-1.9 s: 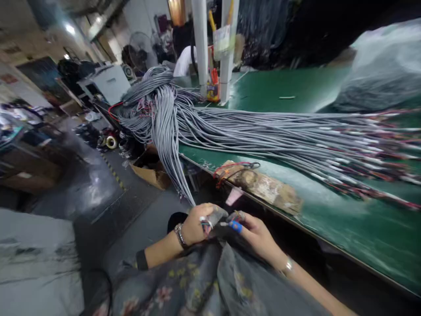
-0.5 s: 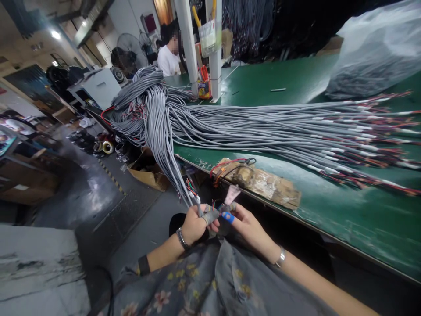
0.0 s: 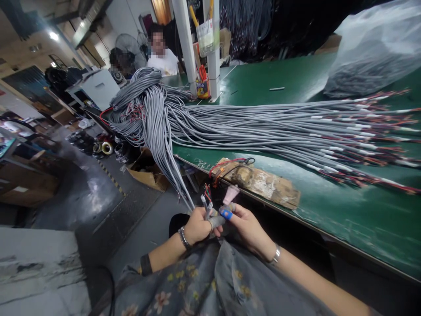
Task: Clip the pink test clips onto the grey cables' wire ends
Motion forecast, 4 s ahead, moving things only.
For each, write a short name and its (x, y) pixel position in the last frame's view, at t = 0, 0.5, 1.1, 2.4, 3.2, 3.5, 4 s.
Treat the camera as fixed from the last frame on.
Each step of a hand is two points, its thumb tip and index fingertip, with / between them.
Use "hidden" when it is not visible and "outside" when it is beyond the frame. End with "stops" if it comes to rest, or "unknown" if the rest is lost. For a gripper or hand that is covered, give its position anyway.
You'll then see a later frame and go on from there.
left hand: (232, 218)/(220, 227) (231, 217)/(221, 228) (225, 212)/(219, 224) (230, 212)/(224, 221) (232, 213)/(225, 221) (229, 214)/(222, 224) (230, 209)/(225, 219)
right hand: (222, 210)/(222, 213) (221, 210)/(222, 214) (222, 210)/(224, 215) (234, 190)/(227, 199) (240, 188)/(225, 192) (238, 190)/(226, 194) (236, 189)/(224, 193)

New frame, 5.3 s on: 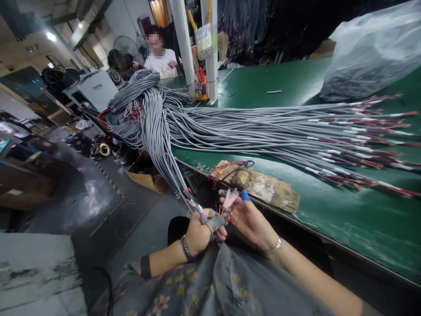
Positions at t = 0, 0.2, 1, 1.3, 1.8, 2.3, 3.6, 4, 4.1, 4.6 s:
right hand: (237, 191)/(225, 197) (235, 193)/(226, 197) (237, 191)/(224, 195) (239, 191)/(224, 196) (236, 195)/(226, 197) (236, 196)/(226, 197) (235, 196)/(224, 198) (236, 195)/(224, 198) (236, 194)/(224, 198) (231, 212)/(222, 215)

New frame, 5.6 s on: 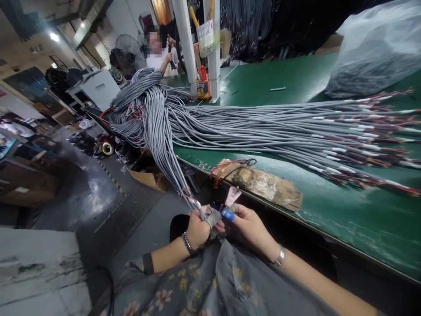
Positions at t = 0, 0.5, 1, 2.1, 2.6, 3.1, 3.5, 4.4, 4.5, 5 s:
left hand: (224, 211)/(220, 222) (226, 214)/(221, 223) (220, 209)/(218, 219) (230, 212)/(223, 217) (233, 212)/(224, 218) (226, 209)/(222, 219) (227, 208)/(222, 216) (237, 228)/(225, 231) (232, 221)/(223, 227) (227, 211)/(221, 220)
right hand: (223, 211)/(228, 218) (223, 211)/(224, 215) (226, 211)/(227, 215) (239, 190)/(229, 202) (240, 187)/(222, 195) (236, 191)/(226, 198) (240, 190)/(226, 197) (225, 217)/(224, 219) (228, 214)/(227, 217) (237, 188)/(226, 196)

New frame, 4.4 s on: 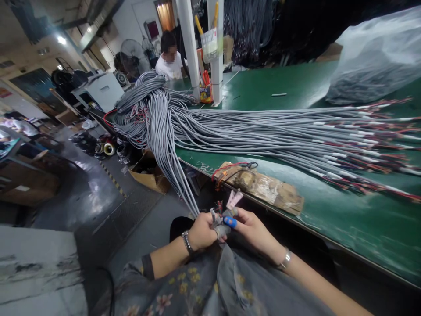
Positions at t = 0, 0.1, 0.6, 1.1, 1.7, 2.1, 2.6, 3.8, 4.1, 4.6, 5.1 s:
grey cables with coloured wire ends: (192, 205) (192, 204) (191, 198) (193, 198) (193, 196) (194, 195) (192, 199) (189, 199) stops
left hand: (238, 231)/(226, 234) (234, 223)/(224, 230) (229, 213)/(223, 223) (233, 214)/(224, 222) (229, 215)/(222, 221) (232, 213)/(224, 219) (234, 222)/(225, 227) (220, 211)/(217, 219) (221, 211)/(219, 220) (223, 211)/(219, 220) (224, 215)/(221, 223)
right hand: (226, 219)/(225, 221) (229, 216)/(228, 219) (239, 191)/(228, 199) (239, 191)/(229, 200) (237, 193)/(230, 200) (238, 194)/(230, 199) (232, 210)/(232, 218) (221, 213)/(222, 217) (223, 212)/(223, 216) (223, 211)/(225, 215) (222, 210)/(222, 214)

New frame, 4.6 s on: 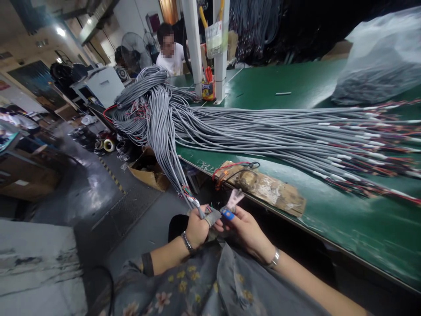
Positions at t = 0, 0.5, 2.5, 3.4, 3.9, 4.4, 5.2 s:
right hand: (223, 210)/(224, 215) (222, 209)/(221, 213) (241, 190)/(227, 194) (238, 194)/(231, 201) (239, 196)/(230, 196) (229, 215)/(226, 218) (241, 193)/(229, 199)

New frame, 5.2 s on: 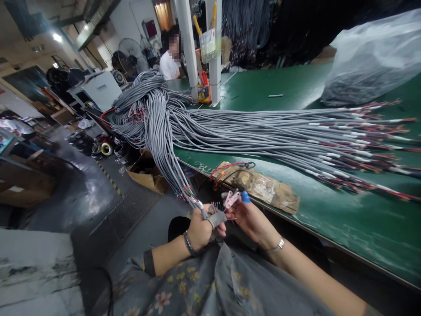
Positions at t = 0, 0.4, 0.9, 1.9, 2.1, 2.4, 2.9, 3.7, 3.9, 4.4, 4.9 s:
grey cables with coloured wire ends: (189, 197) (191, 196) (190, 197) (189, 197) (187, 197) (189, 195) (189, 198) (185, 195) (185, 198) (192, 211) (194, 212)
left hand: (225, 211)/(221, 219) (228, 209)/(223, 217) (224, 213)/(219, 221) (221, 214)/(217, 222) (217, 209)/(213, 216) (221, 204)/(214, 208) (217, 209)/(214, 209) (210, 205)/(205, 213) (216, 208)/(216, 213) (225, 234)/(231, 229) (226, 240)/(234, 227)
right hand: (239, 193)/(227, 200) (235, 192)/(228, 200) (236, 194)/(228, 198) (238, 209)/(228, 213) (237, 208)/(229, 213) (236, 194)/(227, 203) (235, 194)/(226, 194) (240, 200)/(234, 203) (238, 206)/(234, 207) (235, 239)/(229, 225) (225, 240)/(211, 238)

